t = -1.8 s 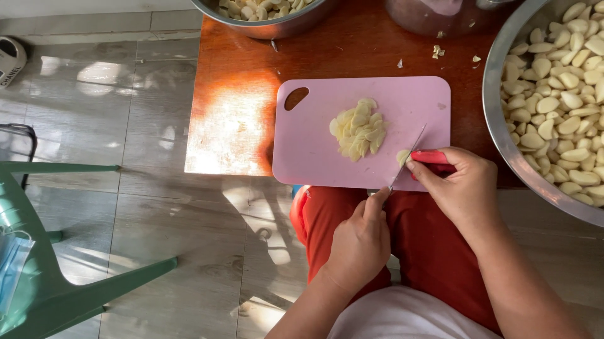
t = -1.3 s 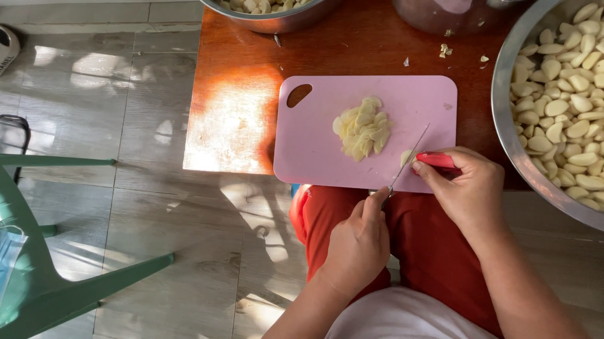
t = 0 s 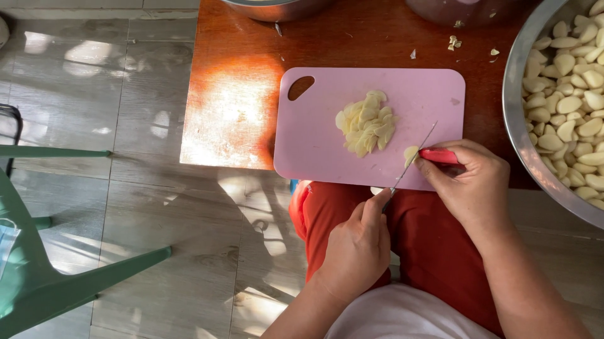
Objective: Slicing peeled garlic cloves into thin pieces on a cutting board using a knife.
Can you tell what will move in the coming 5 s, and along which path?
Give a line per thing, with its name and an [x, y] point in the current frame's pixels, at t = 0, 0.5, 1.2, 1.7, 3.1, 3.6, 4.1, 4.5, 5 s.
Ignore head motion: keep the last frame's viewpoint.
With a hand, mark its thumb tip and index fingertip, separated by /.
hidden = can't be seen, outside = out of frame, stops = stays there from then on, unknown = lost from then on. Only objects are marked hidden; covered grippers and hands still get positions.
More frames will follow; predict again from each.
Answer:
small paring knife with dark handle: [404, 172] [405, 171] [405, 172] [407, 170] [403, 177] [405, 174] [408, 169] [415, 159] [406, 171]
left hand: [380, 221]/[386, 193] [381, 217]/[388, 191] [382, 219]/[388, 194] [385, 219]/[390, 191] [378, 224]/[386, 198] [381, 222]/[388, 197] [385, 219]/[391, 190] [388, 209]/[399, 177] [384, 218]/[389, 192]

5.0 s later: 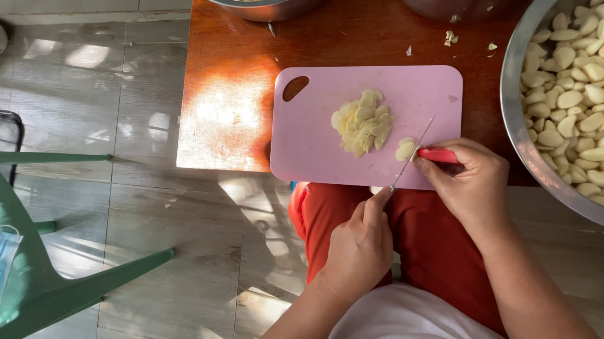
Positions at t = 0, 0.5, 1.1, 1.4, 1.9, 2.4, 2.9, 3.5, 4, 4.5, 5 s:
small paring knife with dark handle: [403, 169] [403, 173] [405, 170] [407, 165] [412, 156] [404, 172] [402, 176] [403, 175] [405, 171] [411, 160] [401, 171]
left hand: [382, 218]/[386, 192] [382, 223]/[386, 196] [384, 219]/[388, 191] [385, 216]/[392, 188] [387, 210]/[395, 178] [384, 221]/[388, 194] [383, 225]/[385, 197] [383, 223]/[387, 196] [383, 221]/[388, 192] [386, 215]/[395, 179] [381, 218]/[385, 191]

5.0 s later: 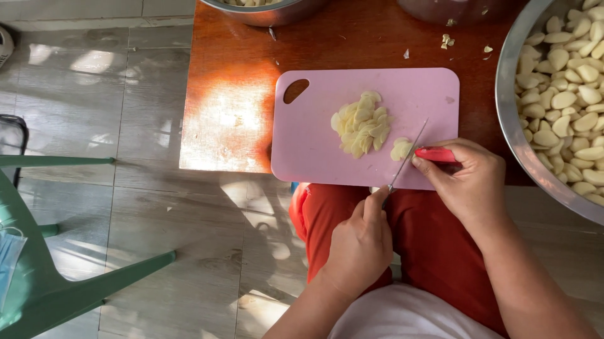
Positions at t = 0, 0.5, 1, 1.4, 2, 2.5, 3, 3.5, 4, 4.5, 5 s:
small paring knife with dark handle: [399, 170] [401, 176] [399, 179] [400, 177] [404, 172] [408, 163] [404, 166] [402, 158] [377, 160] [386, 161] [386, 161]
left hand: [380, 217]/[384, 191] [381, 223]/[384, 196] [379, 226]/[383, 199] [380, 225]/[384, 199] [385, 223]/[388, 194] [388, 216]/[393, 182] [378, 218]/[389, 184] [376, 210]/[386, 177] [356, 197]/[365, 176] [357, 193]/[367, 181] [360, 195]/[371, 181]
right hand: [413, 158]/[423, 155] [418, 159]/[424, 152] [417, 159]/[424, 152] [416, 158]/[424, 152] [414, 159]/[423, 152] [413, 159]/[423, 152] [415, 157]/[424, 150] [409, 164]/[416, 156] [412, 151]/[411, 143] outside outside

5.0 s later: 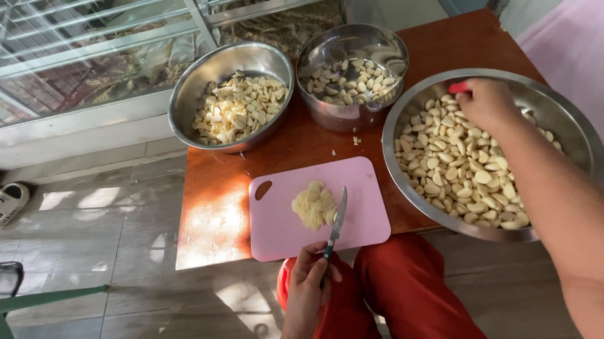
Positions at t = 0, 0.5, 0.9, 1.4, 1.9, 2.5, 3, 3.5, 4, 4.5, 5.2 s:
small paring knife with dark handle: [336, 229] [342, 224] [340, 226] [335, 232] [339, 231] [341, 232] [345, 234] [344, 235] [346, 236] [347, 231] [346, 238]
peeled garlic clove: hidden hidden [457, 109] [487, 128] [493, 147] [354, 217] [354, 222] stops
left hand: [323, 259]/[330, 247] [329, 255]/[335, 243] [328, 261]/[334, 247] [325, 266]/[330, 252] [328, 268]/[334, 252] [337, 269]/[336, 250] [339, 274]/[339, 253] [339, 276]/[339, 254] [341, 278]/[341, 256] [341, 271]/[342, 252] [340, 281]/[340, 261]
right hand: [462, 96]/[454, 95] [439, 104]/[451, 102] [459, 115]/[459, 110] [489, 136]/[496, 122] [501, 152]/[500, 138] [354, 225]/[355, 214] [356, 225]/[357, 214] stops

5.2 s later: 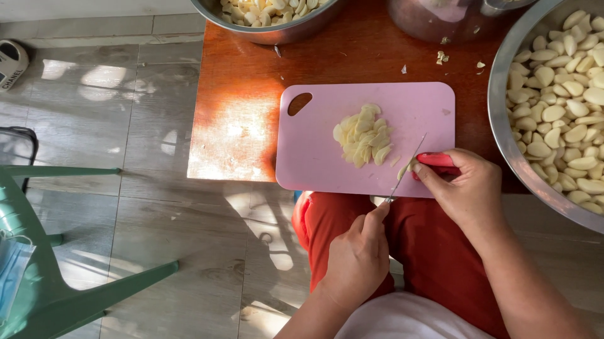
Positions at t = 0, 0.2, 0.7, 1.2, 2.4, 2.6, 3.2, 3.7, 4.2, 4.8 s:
left hand: [379, 228]/[384, 207] [382, 223]/[388, 203] [381, 226]/[387, 203] [375, 231]/[383, 208] [377, 229]/[383, 206] [378, 229]/[385, 206] [381, 218]/[388, 196] [378, 228]/[385, 207] [379, 227]/[387, 203] [383, 218]/[392, 197]

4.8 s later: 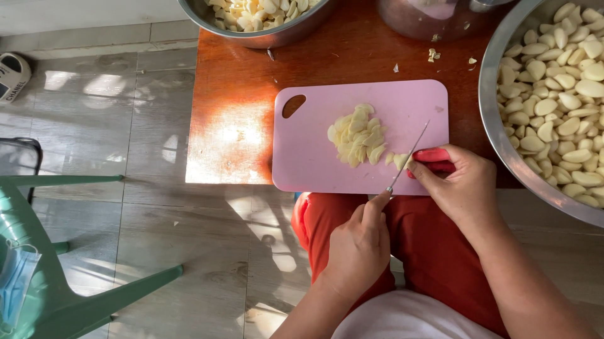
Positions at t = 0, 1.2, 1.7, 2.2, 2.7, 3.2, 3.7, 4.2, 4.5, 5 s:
small paring knife with dark handle: [399, 172] [398, 176] [398, 176] [392, 186] [397, 179] [390, 174] [387, 182] [397, 181] stops
left hand: [378, 217]/[386, 196] [372, 225]/[385, 196] [377, 220]/[384, 198] [371, 234]/[378, 208] [370, 227]/[383, 202] [360, 217]/[376, 189] [369, 224]/[375, 198] [379, 227]/[383, 202] [376, 229]/[382, 206] [370, 233]/[382, 207]

